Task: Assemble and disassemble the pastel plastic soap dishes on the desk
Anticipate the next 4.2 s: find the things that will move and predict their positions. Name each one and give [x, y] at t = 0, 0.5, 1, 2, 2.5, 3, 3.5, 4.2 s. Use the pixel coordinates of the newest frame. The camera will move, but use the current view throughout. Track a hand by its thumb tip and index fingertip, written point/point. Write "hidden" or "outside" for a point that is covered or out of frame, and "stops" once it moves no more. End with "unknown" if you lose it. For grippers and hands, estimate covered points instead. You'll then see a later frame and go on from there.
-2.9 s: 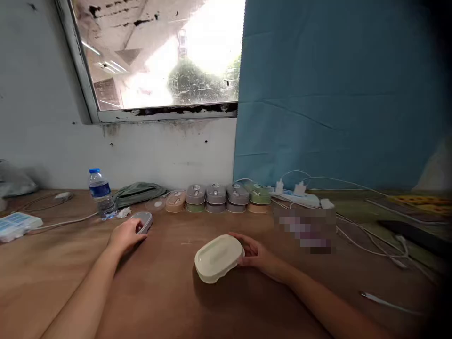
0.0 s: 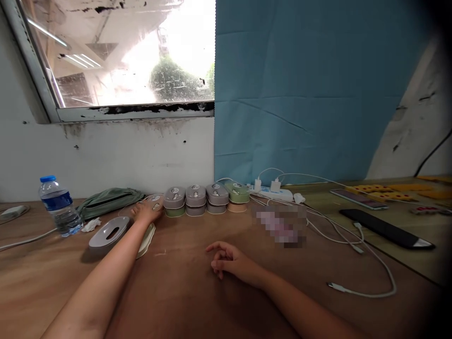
cream soap dish base: [145, 240] [145, 240] [145, 240] [145, 240] [145, 240] [132, 237] [147, 220] [154, 208]
pink slotted soap tray: [155, 207] [153, 207] [153, 204] [145, 195] [192, 260] [196, 258] stops
clear soap dish lid: [155, 201] [153, 201] [153, 199] [145, 190] [194, 249] [198, 249] stops
left hand: [164, 210]/[147, 202] [162, 204]/[147, 197] [156, 202]/[144, 194] [146, 195]/[139, 183] [181, 271]/[183, 246] [149, 253]/[159, 242] [147, 232]/[156, 226] [153, 218]/[157, 210]
right hand: [212, 264]/[208, 253] [212, 263]/[209, 250] [212, 261]/[209, 249] [212, 261]/[208, 250] [227, 238]/[225, 236] [213, 281]/[198, 254] stops

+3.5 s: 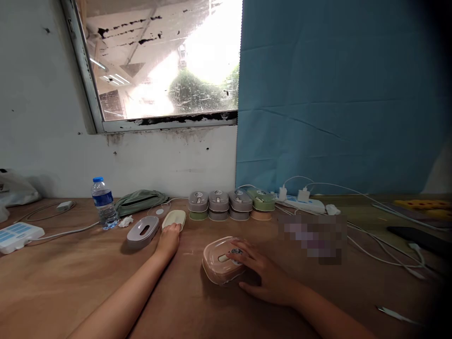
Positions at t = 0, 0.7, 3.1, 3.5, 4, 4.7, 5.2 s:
cream soap dish base: [174, 220] [180, 210] stops
pink slotted soap tray: [224, 261] [224, 260] [227, 257] [225, 256] [223, 257] [220, 252] [202, 235]
clear soap dish lid: [225, 253] [223, 255] [160, 209] stops
cream soap dish base: hidden hidden [227, 268] [226, 268] [224, 268] [227, 266] [224, 258]
left hand: [175, 232]/[182, 227] [180, 219]/[183, 212] [150, 205]/[147, 204] [160, 212]/[159, 215] [207, 251]/[204, 230] [218, 271]/[212, 244] [204, 254]/[192, 233]
right hand: [245, 285]/[228, 255] [246, 284]/[228, 255] [250, 259]/[242, 250] [248, 260]/[241, 253] [243, 273]/[234, 255] [240, 260]/[242, 246] [242, 257]/[245, 246]

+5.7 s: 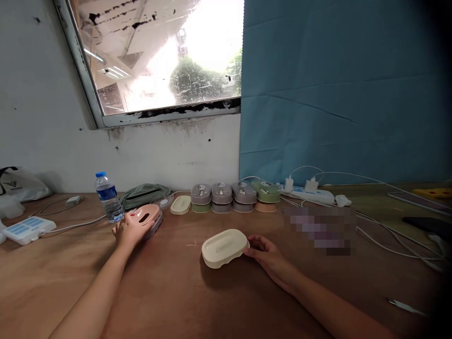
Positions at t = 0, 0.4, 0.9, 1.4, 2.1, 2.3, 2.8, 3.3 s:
cream soap dish base: [225, 248] [225, 248] [225, 247] [225, 248] [226, 247] [223, 246] [175, 197] [181, 198]
left hand: [153, 219]/[134, 215] [155, 220]/[140, 215] [154, 220]/[143, 219] [155, 221]/[144, 216] [212, 273]/[221, 268] [211, 268]/[218, 266] [182, 213]/[181, 208] [181, 207]/[182, 200]
right hand: [246, 248]/[250, 239] [246, 248]/[250, 239] [246, 247]/[249, 239] [246, 246]/[250, 239] [246, 248]/[250, 239] [247, 245]/[251, 239] [251, 241]/[254, 241] [253, 239]/[255, 241]

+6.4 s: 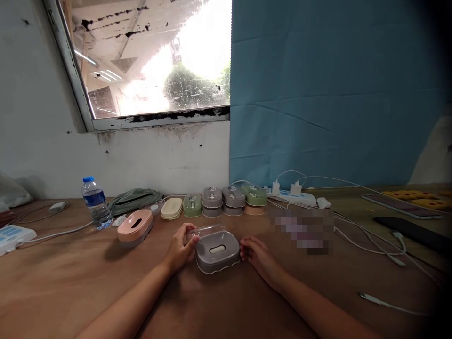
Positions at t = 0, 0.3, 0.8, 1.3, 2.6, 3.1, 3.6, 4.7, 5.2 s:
gray slotted soap tray: [217, 251] [218, 252] [218, 253] [218, 252] [217, 250] [191, 217] [134, 217] stops
clear soap dish lid: [208, 233] [204, 227] [158, 194] [154, 204] stops
cream soap dish base: [218, 263] [218, 264] [218, 265] [219, 264] [218, 262] [217, 261] [216, 262] [204, 229] [171, 203]
left hand: [198, 237]/[197, 231] [194, 233]/[197, 227] [150, 193]/[151, 195] [148, 193]/[144, 192] [221, 258]/[217, 233] [197, 219]/[187, 208] [146, 210]/[129, 207] [213, 244]/[199, 228] [182, 206]/[166, 203]
right hand: [241, 242]/[244, 245] [241, 242]/[243, 246] [242, 242]/[244, 246] [242, 242]/[244, 246] [241, 243]/[242, 242] [234, 248]/[236, 238] [238, 242]/[236, 241] [238, 246]/[239, 244] [239, 246]/[239, 246]

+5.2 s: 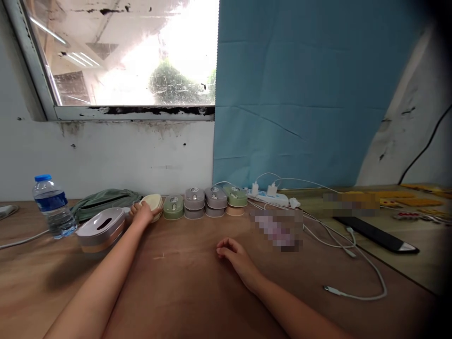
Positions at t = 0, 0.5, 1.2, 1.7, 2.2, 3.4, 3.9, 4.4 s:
green slotted soap tray: [173, 207] [173, 207] [173, 207] [172, 216] [182, 260] [191, 259] [192, 261] [191, 263]
clear soap dish lid: [173, 201] [173, 201] [173, 201] [172, 209] [182, 252] [192, 252] stops
left hand: [163, 207]/[145, 204] [162, 213]/[150, 205] [166, 216]/[161, 201] [176, 227]/[175, 214] [178, 281]/[179, 248] [127, 185]/[124, 183] unknown
right hand: [220, 249]/[220, 248] [220, 249]/[220, 248] [220, 249]/[220, 248] [219, 250]/[220, 249] [219, 251]/[219, 251] [209, 278]/[200, 254] stops

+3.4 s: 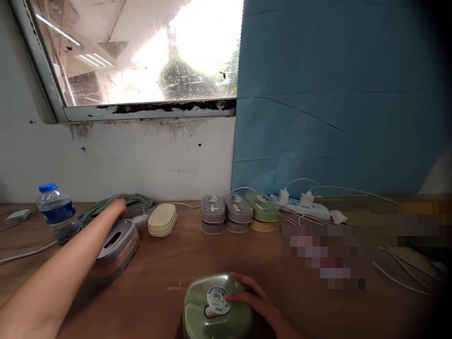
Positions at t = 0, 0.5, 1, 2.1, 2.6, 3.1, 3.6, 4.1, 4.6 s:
green slotted soap tray: [217, 309] [218, 313] [216, 315] [218, 318] [219, 318] [219, 320] [220, 323] [233, 311] [222, 291]
clear soap dish lid: [217, 299] [217, 301] [217, 303] [179, 228] [135, 210] [141, 210] [138, 218] stops
cream soap dish base: hidden hidden hidden outside outside outside outside outside [240, 323]
right hand: outside/[227, 300] outside/[228, 301] outside/[228, 301] [250, 298]/[244, 271] [250, 299]/[243, 276] [249, 304]/[240, 278] outside/[234, 284] [264, 328]/[242, 271] [263, 300]/[247, 270]

